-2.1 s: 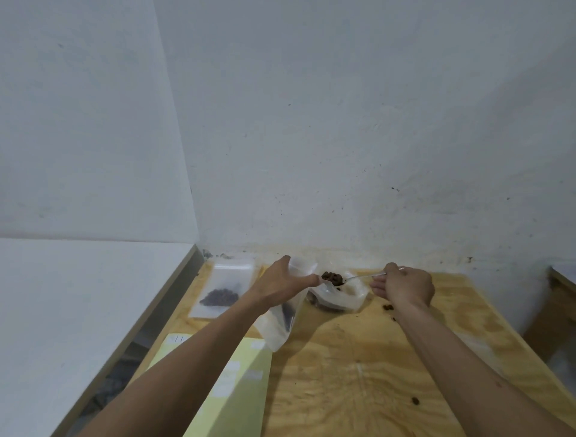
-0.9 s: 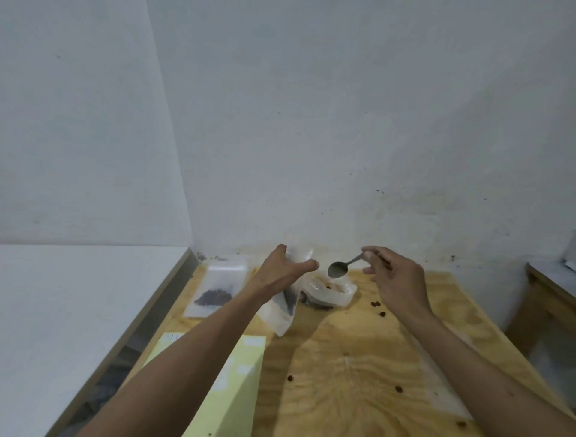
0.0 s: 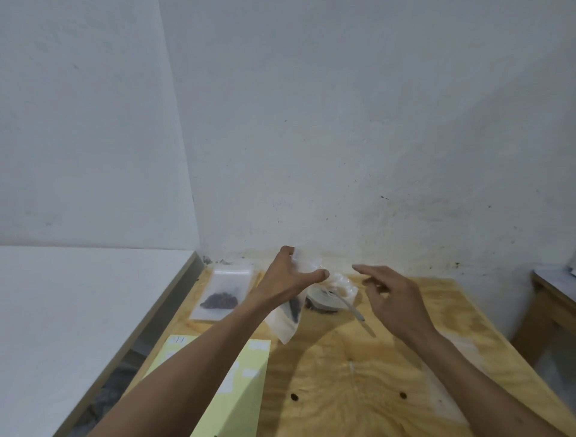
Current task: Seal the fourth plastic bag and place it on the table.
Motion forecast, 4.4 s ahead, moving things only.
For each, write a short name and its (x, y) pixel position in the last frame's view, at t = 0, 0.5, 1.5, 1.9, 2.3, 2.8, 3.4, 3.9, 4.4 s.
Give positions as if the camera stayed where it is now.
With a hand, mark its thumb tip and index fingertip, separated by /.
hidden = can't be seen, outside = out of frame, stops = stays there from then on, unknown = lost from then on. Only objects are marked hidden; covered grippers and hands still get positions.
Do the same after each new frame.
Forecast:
frosted zip bag: (289, 305) (298, 296) (309, 301) (304, 297) (298, 289) (294, 283) (302, 287) (285, 277) (273, 273)
left hand: (327, 270)/(300, 252) (326, 272)/(294, 238) (306, 255)/(308, 260) (297, 252)/(300, 258) (289, 248)/(293, 253) (283, 244)/(286, 245) (292, 244)/(288, 256) (268, 239)/(268, 247) (244, 271)/(243, 262)
right hand: (370, 283)/(354, 265) (328, 256)/(324, 251) (315, 258)/(315, 261) (312, 257)/(313, 259) (315, 255)/(317, 257) (322, 254)/(323, 256) (306, 245)/(306, 249) (308, 262)/(308, 259) (295, 270)/(295, 265)

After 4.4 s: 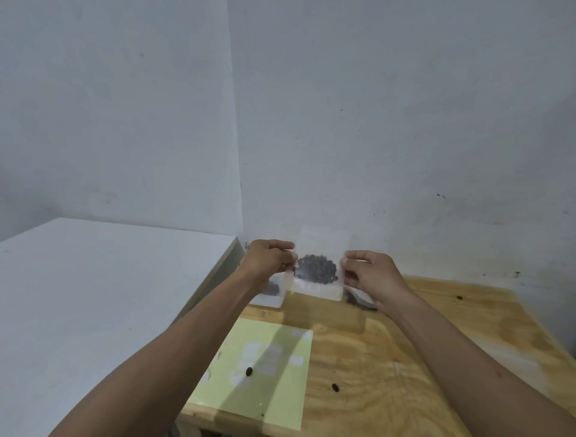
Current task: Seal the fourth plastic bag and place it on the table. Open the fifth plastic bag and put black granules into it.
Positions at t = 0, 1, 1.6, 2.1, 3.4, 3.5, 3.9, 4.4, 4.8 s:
frosted zip bag: (319, 264) (267, 280) stops
frosted zip bag: (513, 369) (513, 369) (513, 369) (513, 369) (396, 289) (388, 290) (371, 299) (376, 311) (354, 306)
left hand: (292, 259)/(291, 251) (251, 273)/(244, 267) (310, 250)/(307, 243) (510, 354)/(498, 353) (407, 247)/(404, 254) (392, 249)/(390, 257) (375, 264)/(369, 277) (356, 260)/(357, 279) (348, 254)/(338, 266)
right hand: (344, 263)/(343, 258) (282, 275)/(289, 276) (351, 253)/(350, 254) (555, 359)/outside (430, 254)/(422, 234) (415, 256)/(410, 238) (402, 258)/(395, 257) (404, 261)/(388, 262) (386, 265)/(376, 268)

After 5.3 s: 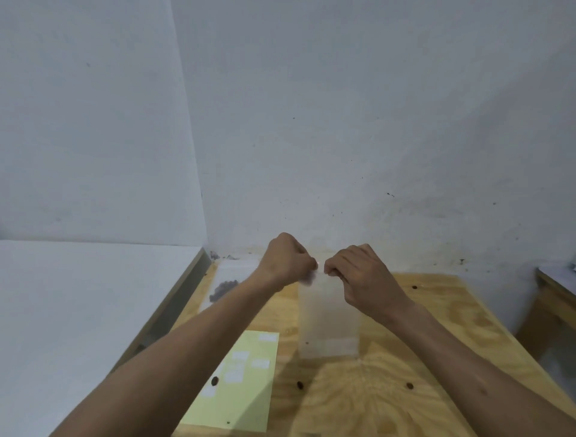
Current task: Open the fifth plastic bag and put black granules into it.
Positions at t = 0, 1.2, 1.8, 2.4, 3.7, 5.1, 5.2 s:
metal spoon: (361, 305) (361, 305) (361, 305) (361, 305) (361, 274) (363, 259) (359, 252)
frosted zip bag: (328, 311) (333, 309) (306, 293) (319, 282) (295, 294) (287, 306) (287, 307)
left hand: (309, 267)/(309, 275) (312, 269)/(315, 275) (329, 252)/(319, 247) (330, 302)/(315, 264) (331, 266)/(308, 273) (322, 288)/(299, 267) (321, 293)/(297, 268)
right hand: (349, 269)/(334, 271) (348, 272)/(338, 276) (327, 266)/(334, 270) (315, 280)/(315, 276) (376, 264)/(370, 274) (395, 258)/(386, 263) (393, 249)/(385, 255)

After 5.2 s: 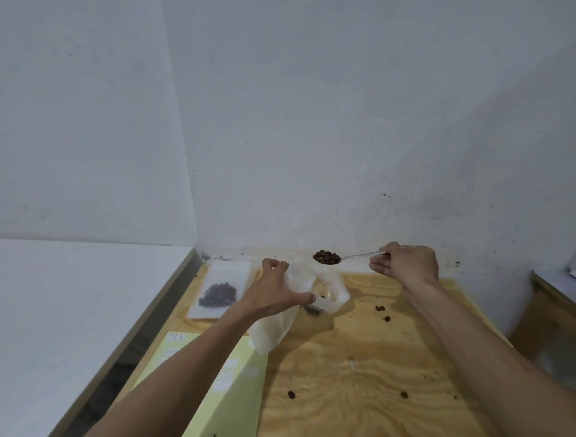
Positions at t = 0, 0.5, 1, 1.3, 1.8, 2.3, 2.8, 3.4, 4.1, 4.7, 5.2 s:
metal spoon: (354, 256) (328, 247) (349, 285) (350, 297) (344, 300) (352, 280) (358, 264) (349, 238) (352, 285) (353, 278) (342, 255)
frosted zip bag: (279, 312) (281, 312) (289, 305) (299, 291) (284, 298) (276, 311) (276, 315) (281, 311) (309, 283) (282, 299) (270, 315)
crumpled clear plastic supply bag: (326, 293) (326, 293) (326, 293) (331, 290) (327, 296) (327, 281) (327, 283) (328, 279) (331, 276) (326, 285) (317, 283)
left hand: (314, 298)/(290, 271) (317, 294)/(292, 265) (324, 280)/(298, 279) (341, 272)/(324, 264) (328, 283)/(316, 275) (318, 295)/(304, 279) (314, 302)/(299, 274) (328, 291)/(307, 271) (339, 253)/(321, 259) (312, 285)/(295, 290) (307, 300)/(293, 273)
right hand: (388, 253)/(380, 259) (350, 231)/(343, 237) (367, 275)/(360, 288) (378, 285)/(364, 299) (367, 300)/(360, 303) (384, 278)/(377, 284) (392, 263)/(386, 268) (375, 223)/(365, 230) (377, 281)/(365, 288) (384, 277)/(376, 281) (376, 249)/(369, 255)

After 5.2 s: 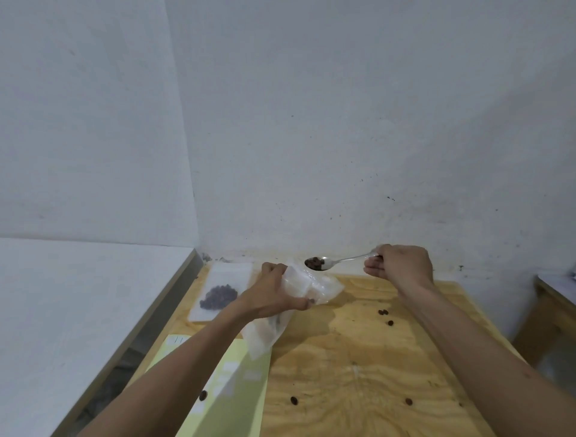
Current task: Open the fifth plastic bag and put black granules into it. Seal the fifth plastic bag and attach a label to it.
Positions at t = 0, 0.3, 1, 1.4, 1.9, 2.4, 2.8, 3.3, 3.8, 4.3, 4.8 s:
metal spoon: (346, 259) (335, 246) (347, 293) (345, 291) (353, 271) (325, 252) (368, 278) (357, 339) (356, 349) stops
frosted zip bag: (272, 318) (276, 315) (303, 292) (279, 297) (261, 310) (275, 314) (283, 308) (294, 304) (295, 310) (315, 295) (327, 317)
left hand: (310, 304)/(295, 276) (316, 298)/(299, 278) (332, 266)/(319, 274) (302, 279)/(300, 281) (297, 294)/(294, 292) (315, 290)/(291, 262) (319, 280)/(283, 256) (334, 273)/(293, 247) (341, 286)/(293, 247) (319, 252)/(312, 244) (310, 265)/(310, 270)
right hand: (380, 252)/(373, 259) (367, 231)/(355, 238) (372, 288)/(360, 295) (372, 293)/(367, 297) (385, 272)/(379, 277) (361, 232)/(348, 243) (378, 280)/(372, 279) (361, 383)/(361, 374) (367, 286)/(360, 296) (351, 263)/(349, 252) (326, 266)/(327, 266)

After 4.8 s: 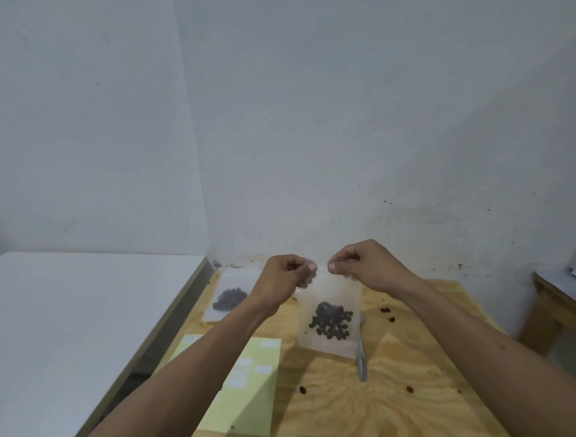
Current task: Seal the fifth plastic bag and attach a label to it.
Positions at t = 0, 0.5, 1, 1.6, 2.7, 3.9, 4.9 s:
frosted zip bag: (330, 311) (321, 305) (309, 301) (307, 293) (212, 296) (162, 305) (244, 296)
small white label: hidden hidden hidden hidden hidden (188, 347) (236, 272)
left hand: (313, 265)/(313, 269) (305, 263)/(307, 270) (290, 259)/(293, 264) (295, 260)/(295, 265) (190, 271)/(197, 274) (136, 287)/(144, 287) (222, 269)/(229, 270)
right hand: (327, 265)/(329, 265) (315, 266)/(315, 268) (324, 263)/(325, 267) (307, 260)/(309, 261) (239, 285)/(245, 284) (195, 341)/(201, 346) (242, 268)/(243, 271)

